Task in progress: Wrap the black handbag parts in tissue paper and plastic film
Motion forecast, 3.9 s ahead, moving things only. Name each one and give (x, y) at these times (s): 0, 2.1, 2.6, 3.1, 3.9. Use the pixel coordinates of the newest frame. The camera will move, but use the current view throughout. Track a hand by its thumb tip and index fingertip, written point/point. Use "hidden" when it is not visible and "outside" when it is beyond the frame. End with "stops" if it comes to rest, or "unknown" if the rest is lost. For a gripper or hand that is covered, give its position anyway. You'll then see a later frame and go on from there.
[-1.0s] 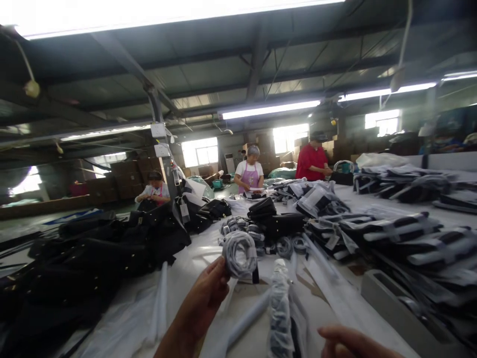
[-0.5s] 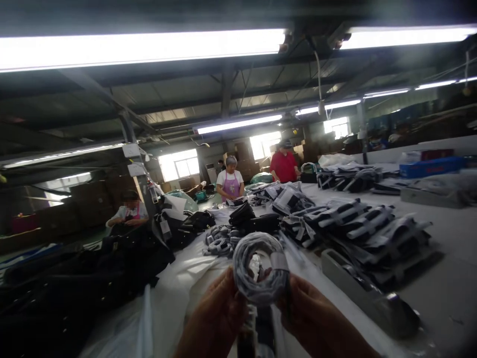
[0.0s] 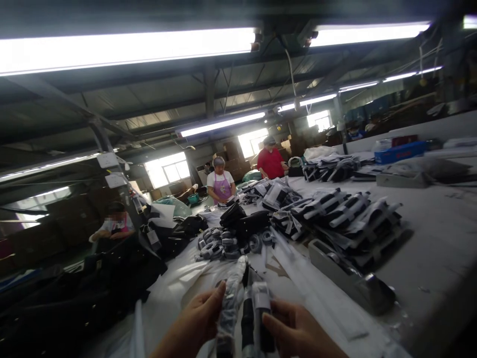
black handbag with film-wrapped handles: (240, 320) hidden hidden hidden (235, 332)
strip of tan tape: hidden (271, 266) (271, 261) (271, 256) (282, 311)
right hand: (263, 314)/(253, 318) (272, 265)/(274, 262) unknown

